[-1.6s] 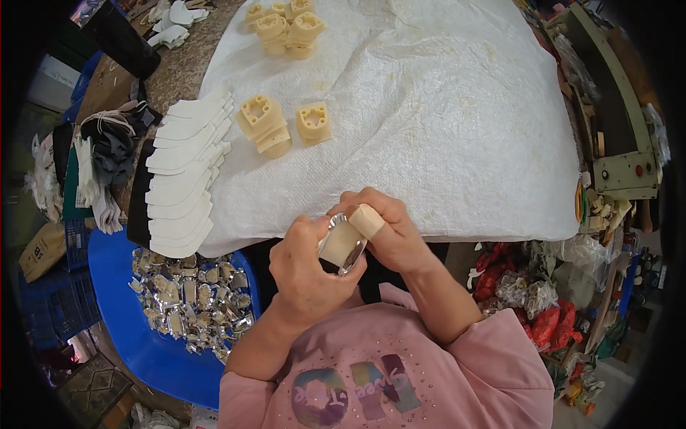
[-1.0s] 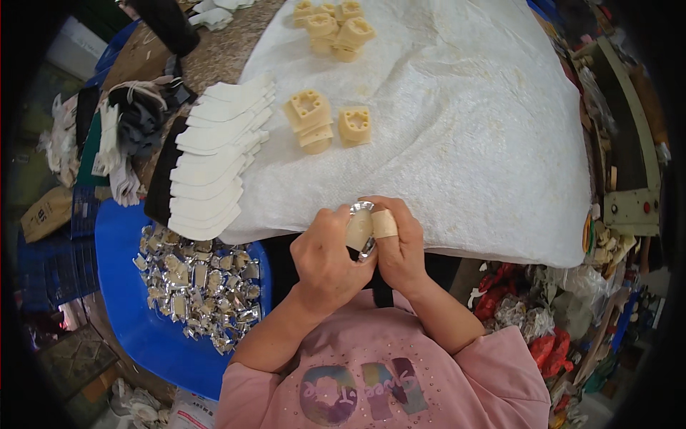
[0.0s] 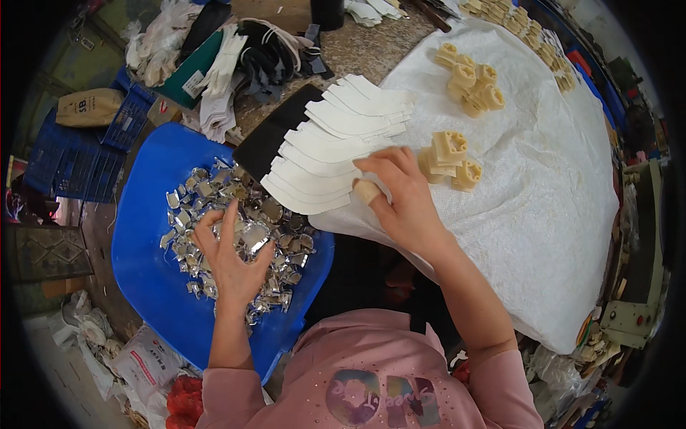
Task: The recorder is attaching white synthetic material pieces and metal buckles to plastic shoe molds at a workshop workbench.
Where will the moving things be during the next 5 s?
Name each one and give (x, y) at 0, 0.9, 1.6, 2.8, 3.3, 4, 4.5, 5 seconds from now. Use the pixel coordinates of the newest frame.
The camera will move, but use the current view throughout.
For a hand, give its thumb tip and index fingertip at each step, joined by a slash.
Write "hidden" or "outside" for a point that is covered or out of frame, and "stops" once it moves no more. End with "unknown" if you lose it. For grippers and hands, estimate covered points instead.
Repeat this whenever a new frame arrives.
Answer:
beige plastic heel block: (467, 174) (467, 174) (467, 174) (481, 162) (498, 186) (466, 268) (462, 263) (450, 253)
curved white strip with silver face: hidden (340, 175) (440, 232) (468, 216) (438, 214) (443, 243) (434, 248) (437, 248)
left hand: (260, 243)/(238, 208) (323, 192)/(328, 175) (411, 248)/(415, 217) (456, 226)/(462, 213) (430, 211)/(444, 206) (434, 247)/(449, 239) (434, 257)/(439, 240) (433, 250)/(436, 245)
right hand: (365, 188)/(359, 167) (351, 161)/(336, 147) (445, 229)/(447, 209) (475, 178)/(476, 163) (499, 199)/(507, 176) (461, 268)/(485, 265) (461, 261)/(480, 258) (455, 277)/(458, 265)

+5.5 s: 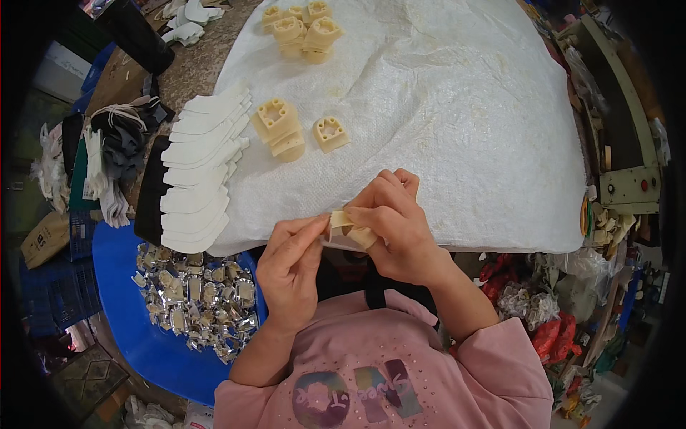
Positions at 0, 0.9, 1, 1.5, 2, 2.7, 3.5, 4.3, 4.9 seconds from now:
beige plastic heel block: (343, 222) (316, 224) (309, 232) (357, 250) (346, 254) (348, 244) (348, 237) (352, 263) (337, 253)
curved white strip with silver face: (332, 234) (330, 209) (327, 203) (359, 239) (361, 253) (352, 225) (361, 246) (344, 252) (332, 242)
left hand: (320, 240)/(323, 216) (309, 238)/(312, 238) (307, 243)/(305, 244) (344, 261)/(347, 259) (340, 258)/(330, 265) (337, 242)/(329, 231) (350, 252)/(335, 245) (324, 265)/(338, 204) (316, 243)/(310, 200)
right hand: (359, 228)/(350, 220) (342, 256)/(343, 234) (352, 253)/(354, 227) (386, 238)/(365, 236) (365, 248)/(350, 221) (361, 233)/(348, 215) (373, 232)/(362, 201) (344, 247)/(324, 231) (344, 254)/(318, 224)

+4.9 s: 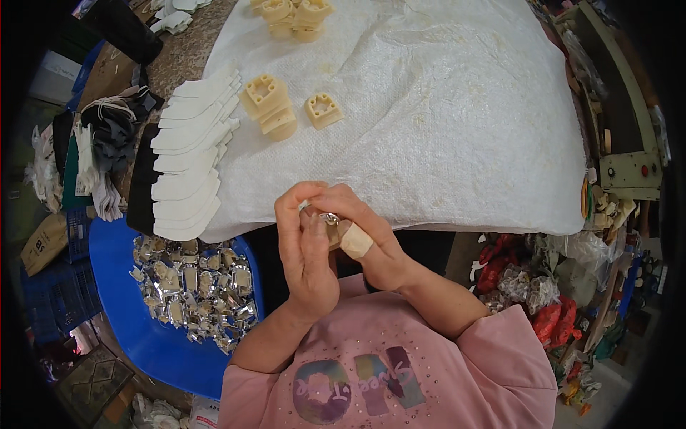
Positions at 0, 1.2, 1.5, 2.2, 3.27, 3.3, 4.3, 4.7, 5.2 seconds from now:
beige plastic heel block: (334, 231) (349, 228) (342, 229) (338, 231) (150, 275) (146, 278) hidden hidden hidden
curved white strip with silver face: (329, 220) (340, 247) (346, 249) (351, 244) (155, 270) (152, 275) hidden hidden hidden
curved white strip with silver face: hidden hidden hidden hidden hidden hidden (190, 179) (207, 180) (267, 190)
left hand: (313, 221)/(305, 177) (339, 242)/(336, 202) (348, 240)/(333, 204) (359, 229)/(320, 218) (164, 275)/(140, 267) (157, 282)/(132, 276) (253, 209)/(239, 185) (256, 221)/(225, 187) (243, 196)/(273, 171)
right hand: (342, 232)/(314, 201) (359, 201)/(357, 207) (351, 205)/(353, 207) (358, 212)/(330, 208) (265, 343)/(234, 329) (241, 299)/(215, 274) (183, 157)/(170, 149) (259, 138)/(268, 111) (355, 129)/(346, 112)

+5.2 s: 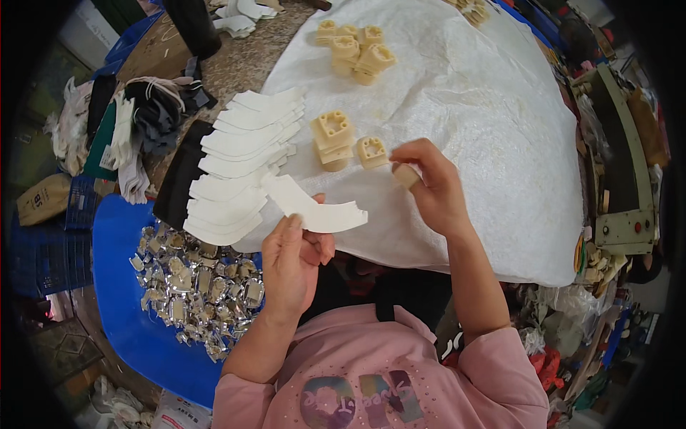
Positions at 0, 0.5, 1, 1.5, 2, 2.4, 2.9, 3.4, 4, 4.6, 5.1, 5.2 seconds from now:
beige plastic heel block: (372, 151) (406, 152) (392, 260) (387, 255) (374, 241) (376, 238) (385, 253) (378, 251) (387, 270) (387, 254) (380, 268) (381, 266)
curved white strip with silver face: (314, 214) (325, 220) (353, 238) (347, 247) (355, 235) (366, 239) (373, 252) (375, 268) (400, 248) (396, 256) (394, 282) (393, 273)
left hand: (293, 215)/(321, 198) (302, 222)/(329, 202) (345, 243)/(370, 225) (349, 254)/(367, 234) (344, 239)/(350, 228) (363, 247)/(367, 230) (375, 252)/(371, 244) (384, 260)/(378, 258) (367, 278)/(374, 279) (370, 262)/(379, 261) (378, 269)/(370, 275) (371, 267)/(370, 269)
right hand: (397, 175)/(393, 159) (412, 174)/(404, 137) (390, 254)/(409, 248) (386, 246)/(401, 239) (389, 255)/(386, 249) (389, 254)/(387, 256) (388, 266)/(393, 257) (385, 266)/(387, 258) (417, 249)/(399, 240) (401, 259)/(385, 247) (382, 272)/(374, 242) (380, 258)/(372, 233)

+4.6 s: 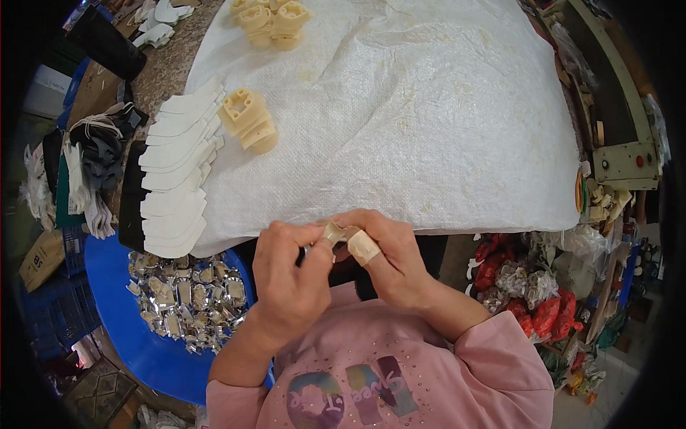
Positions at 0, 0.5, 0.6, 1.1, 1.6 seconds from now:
beige plastic heel block: (333, 234) (329, 251) (332, 248) (330, 232) (319, 224)
curved white strip with silver face: (347, 233) (350, 264) (349, 252) (332, 213) (336, 227)
left hand: (320, 245)/(325, 243) (330, 252)/(318, 261) (323, 250)/(319, 254) (325, 236)/(315, 228) (321, 240)/(310, 237)
right hand: (352, 236)/(333, 225) (334, 255)/(322, 221) (330, 239)/(319, 211) (337, 227)/(332, 216) (348, 235)/(343, 215)

